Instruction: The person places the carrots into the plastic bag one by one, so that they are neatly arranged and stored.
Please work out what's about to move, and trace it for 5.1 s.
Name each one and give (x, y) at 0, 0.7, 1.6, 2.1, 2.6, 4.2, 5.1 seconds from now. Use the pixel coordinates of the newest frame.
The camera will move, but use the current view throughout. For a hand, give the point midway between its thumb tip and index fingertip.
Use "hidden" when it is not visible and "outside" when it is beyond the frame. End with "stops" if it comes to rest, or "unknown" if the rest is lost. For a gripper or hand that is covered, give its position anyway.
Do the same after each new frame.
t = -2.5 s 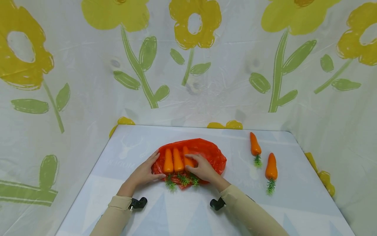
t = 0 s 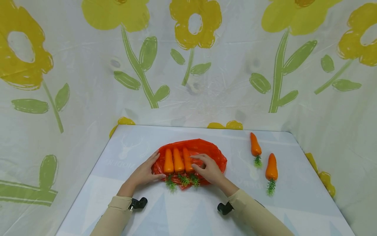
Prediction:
right hand: (190, 162) (196, 161) (207, 160) (215, 158) (221, 158) (242, 158) (254, 159)

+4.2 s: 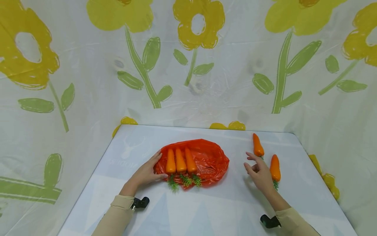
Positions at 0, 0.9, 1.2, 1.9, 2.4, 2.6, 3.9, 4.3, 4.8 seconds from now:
right hand: (245, 159) (256, 160) (260, 160) (269, 159) (274, 160) (275, 162) (272, 167) stops

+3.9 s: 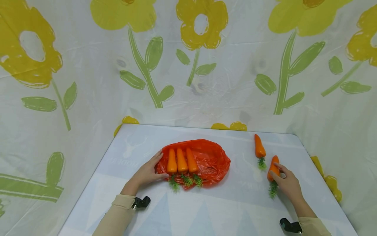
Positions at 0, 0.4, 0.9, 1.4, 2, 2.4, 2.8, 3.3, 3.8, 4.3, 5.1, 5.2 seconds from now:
orange toy carrot: (273, 170) (273, 170) (274, 170) (273, 169) (271, 168) (271, 166) (268, 165) (267, 165) (263, 164) (259, 165) (253, 164) (252, 164)
right hand: (274, 168) (273, 169) (273, 169) (273, 168) (270, 167) (270, 166) (267, 165) (266, 165) (262, 165) (258, 165) (251, 165) (251, 165)

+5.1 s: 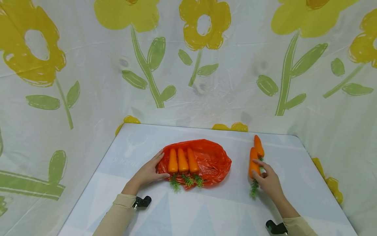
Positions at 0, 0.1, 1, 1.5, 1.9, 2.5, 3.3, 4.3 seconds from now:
orange toy carrot: (254, 165) (253, 165) (249, 165) (246, 165) (245, 164) (240, 163) (235, 163) (221, 163)
right hand: (252, 166) (252, 166) (247, 167) (244, 166) (242, 166) (239, 166) (233, 166) (218, 167)

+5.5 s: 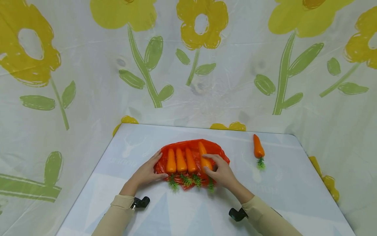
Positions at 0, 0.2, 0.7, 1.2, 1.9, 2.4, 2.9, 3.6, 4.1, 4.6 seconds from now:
right hand: (201, 163) (199, 163) (197, 162) (196, 161) (195, 162) (195, 163) (196, 162) (201, 162) (207, 162) (214, 159)

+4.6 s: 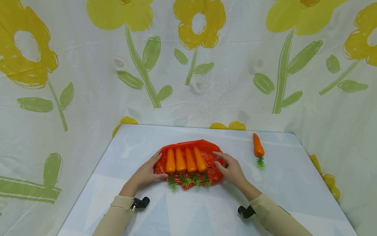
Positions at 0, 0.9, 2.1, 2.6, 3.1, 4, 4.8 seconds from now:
right hand: (213, 159) (225, 157) (239, 153) (245, 149) (253, 147) (258, 148) (253, 153)

